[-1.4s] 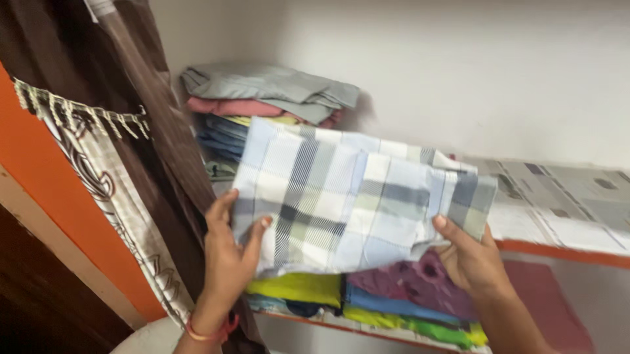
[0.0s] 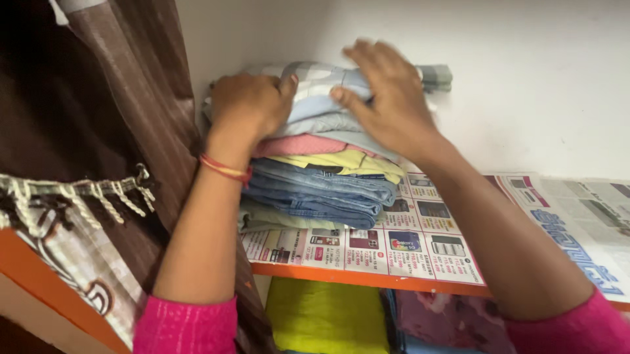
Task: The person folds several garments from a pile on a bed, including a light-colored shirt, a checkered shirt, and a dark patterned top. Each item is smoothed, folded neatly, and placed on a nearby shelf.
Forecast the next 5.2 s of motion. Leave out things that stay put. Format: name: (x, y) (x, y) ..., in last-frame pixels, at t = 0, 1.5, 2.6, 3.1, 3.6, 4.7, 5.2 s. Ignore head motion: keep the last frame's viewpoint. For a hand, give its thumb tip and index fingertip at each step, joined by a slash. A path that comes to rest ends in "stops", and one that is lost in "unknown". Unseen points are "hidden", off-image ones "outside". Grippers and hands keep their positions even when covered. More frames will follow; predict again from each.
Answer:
left hand: (292, 73)/(276, 98) outside outside outside outside outside outside
right hand: (334, 93)/(347, 52) outside outside outside unknown

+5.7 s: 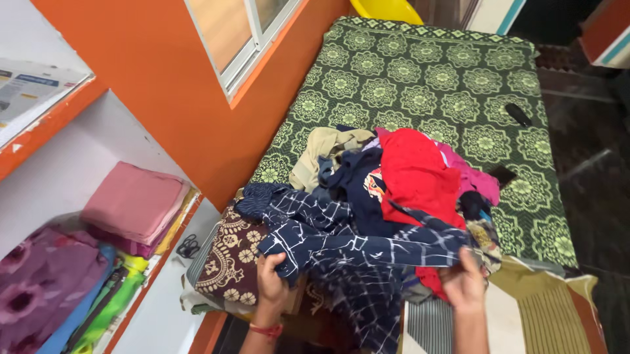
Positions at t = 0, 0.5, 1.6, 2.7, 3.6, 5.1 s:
navy shirt with white grid pattern: (349, 254) (324, 313) outside outside outside outside
left hand: (280, 254)/(283, 237) outside/(339, 331) outside outside outside outside
right hand: (464, 249)/(454, 240) outside/(409, 329) outside outside outside outside

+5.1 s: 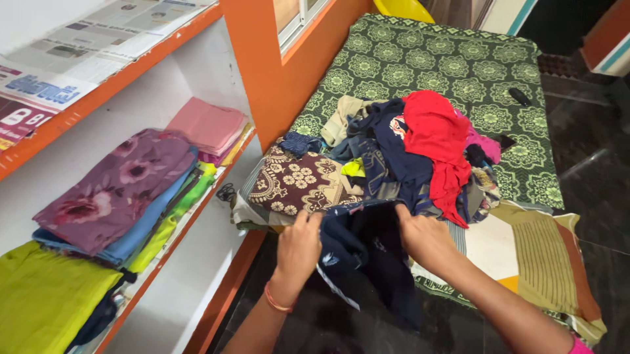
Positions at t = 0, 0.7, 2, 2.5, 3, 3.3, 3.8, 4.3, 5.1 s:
navy shirt with white grid pattern: (364, 251) (345, 261) (367, 271) (366, 248) (359, 248) (363, 265) (367, 260) (349, 252) (353, 223)
left hand: (313, 227)/(320, 214) (334, 242)/(325, 219) (348, 220)/(338, 218) (351, 221)/(340, 219) (338, 205)/(333, 208) (354, 212)/(348, 201) (358, 215)/(356, 199) (360, 243)/(366, 206) (353, 185)/(352, 178)
right hand: (403, 226)/(400, 205) (377, 250)/(383, 222) (384, 226)/(398, 229) (394, 213)/(414, 225) (392, 213)/(412, 218) (375, 206)/(389, 218) (361, 244)/(370, 223) (385, 247)/(381, 232) (396, 266)/(392, 250)

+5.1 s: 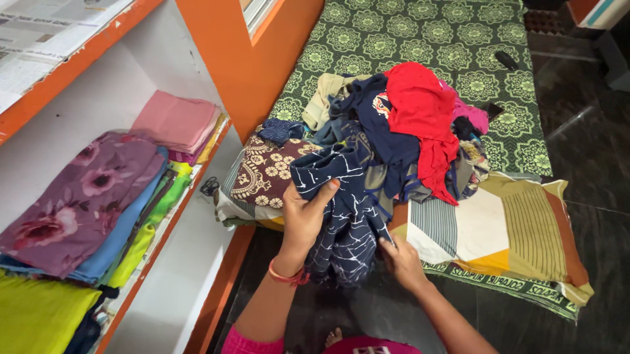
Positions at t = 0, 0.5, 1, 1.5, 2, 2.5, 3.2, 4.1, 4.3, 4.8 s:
navy shirt with white grid pattern: (340, 216) (331, 217) (322, 218) (348, 211) (370, 202) (356, 193) (374, 231) (375, 224) (389, 238) (402, 252)
left hand: (334, 182)/(333, 173) (326, 179)/(322, 167) (304, 175)/(300, 166) (231, 188)/(231, 180) (270, 188)/(273, 192) (249, 177)/(255, 162) (292, 186)/(279, 174) (332, 192)/(320, 181) (379, 219)/(380, 203) (320, 258)/(307, 266)
right hand: (387, 253)/(383, 238) (376, 256)/(376, 244) (368, 261)/(368, 256) (488, 193)/(484, 198) (506, 181)/(505, 180) (531, 166)/(521, 172) (465, 198)/(468, 209) (439, 211)/(450, 192) (394, 234)/(390, 197) (437, 249)/(418, 223)

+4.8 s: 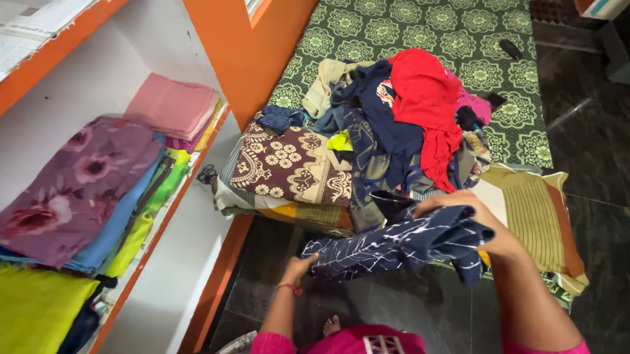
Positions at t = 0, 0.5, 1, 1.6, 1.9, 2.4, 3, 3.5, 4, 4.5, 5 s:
navy shirt with white grid pattern: (404, 244) (449, 224) (450, 211) (380, 231) (365, 218) (388, 244) (413, 211) (505, 223) (624, 144) (504, 198) (471, 220)
left hand: (319, 249)/(305, 257) (271, 238)/(278, 237) (276, 246)/(278, 241) (370, 212)/(373, 192) (269, 174)/(272, 167) (296, 196)/(297, 186) (349, 167)/(344, 164) (460, 176)/(463, 163) (606, 70)/(606, 60) (437, 208)/(449, 202) (407, 242)/(416, 234)
right hand: (444, 242)/(423, 216) (527, 206)/(528, 193) (538, 173)/(546, 164) (403, 222)/(400, 196) (461, 216)/(470, 204) (490, 242)/(490, 218) (551, 233)/(552, 226) outside outside (611, 243)/(608, 234) (564, 279)/(575, 279)

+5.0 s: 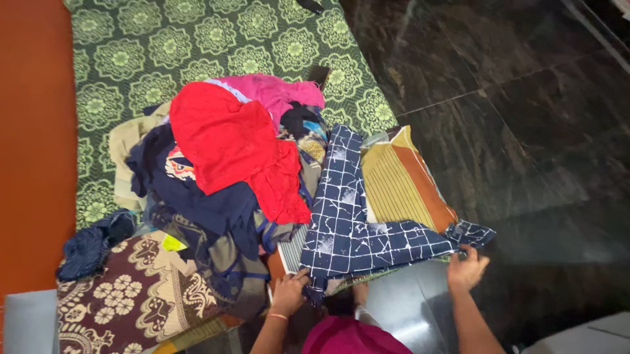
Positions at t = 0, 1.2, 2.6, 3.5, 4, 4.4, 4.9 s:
navy shirt with white grid pattern: (354, 231) (346, 206) (340, 206) (380, 229) (364, 221) stops
left hand: (305, 298)/(310, 282) (337, 270)/(336, 258) (334, 274)/(332, 262) (357, 252)/(359, 239) (348, 240)/(351, 251) (353, 235)/(353, 233) (361, 258)/(341, 260)
right hand: (454, 247)/(462, 241) (405, 156)/(415, 149) (376, 234)/(352, 226) (397, 237)/(390, 235) (373, 218)/(373, 224) (380, 214)/(379, 215) (383, 224)/(392, 218)

